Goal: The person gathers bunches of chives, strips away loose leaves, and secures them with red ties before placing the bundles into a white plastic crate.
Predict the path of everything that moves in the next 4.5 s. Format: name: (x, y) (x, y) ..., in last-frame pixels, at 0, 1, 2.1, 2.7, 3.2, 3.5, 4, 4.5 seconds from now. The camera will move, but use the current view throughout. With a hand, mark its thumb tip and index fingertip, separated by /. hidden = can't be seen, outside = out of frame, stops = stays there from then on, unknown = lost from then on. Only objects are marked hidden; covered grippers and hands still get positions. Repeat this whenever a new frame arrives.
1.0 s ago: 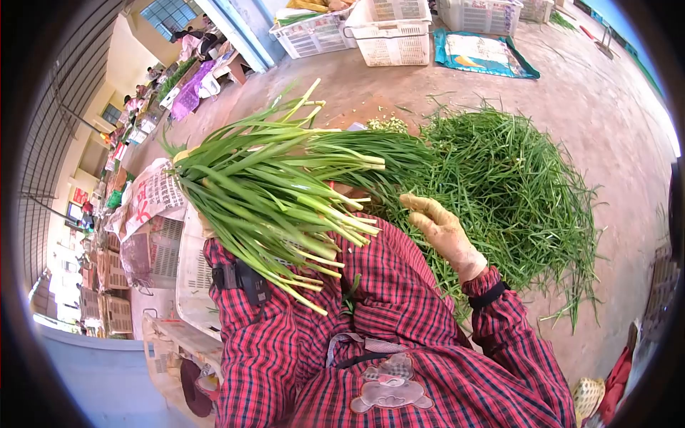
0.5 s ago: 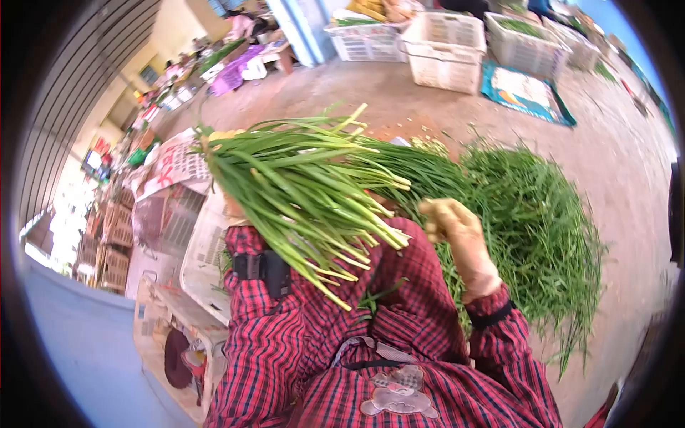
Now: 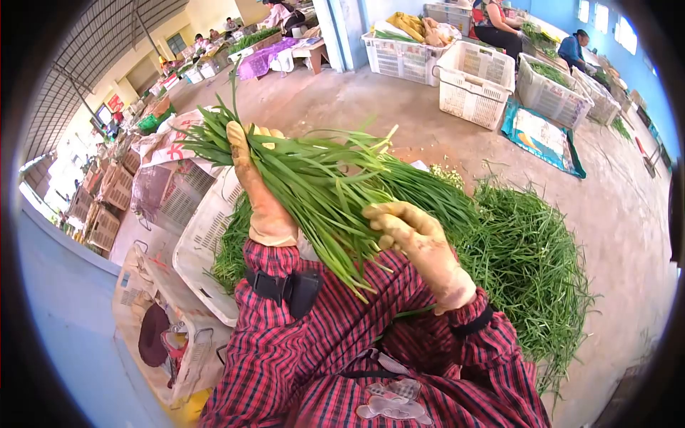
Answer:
bunch of green chives: (305, 184) (295, 194) (265, 191) (349, 269) (371, 270) (388, 270) (339, 302) (328, 301)
left hand: (229, 123)/(254, 141) (217, 148)/(248, 145) (186, 149)/(219, 145) (373, 331)/(375, 327) (355, 380)/(375, 365) (278, 292)/(305, 267) (297, 262)/(329, 235) (284, 270)/(329, 239)
right hand: (385, 216)/(373, 210) (354, 239)/(357, 230) (438, 240)/(426, 232) (375, 240)/(327, 248) (376, 275)/(365, 289) (392, 296)/(377, 299) (359, 299)/(356, 276) (354, 280)/(354, 269)

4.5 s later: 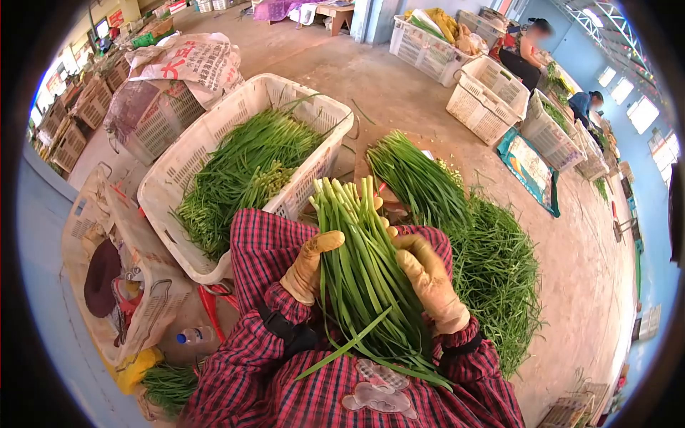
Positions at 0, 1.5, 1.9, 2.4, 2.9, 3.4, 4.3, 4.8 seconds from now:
bunch of green chives: (366, 276) (366, 283) (373, 295) (384, 301) (361, 213) (437, 199) (445, 255) (435, 215)
left hand: (338, 232)/(376, 206) (353, 237)/(372, 220) (371, 247)/(377, 227) (387, 253)/(397, 231) (318, 129)/(328, 128) (392, 119)/(399, 128) (449, 218)/(442, 199) (390, 141)/(393, 145)
right hand: (398, 256)/(393, 244) (334, 221)/(328, 210) (350, 221)/(325, 210) (373, 208)/(349, 198) (385, 264)/(375, 249) (526, 231)/(533, 217) (444, 228)/(449, 222) (457, 287)/(461, 282)

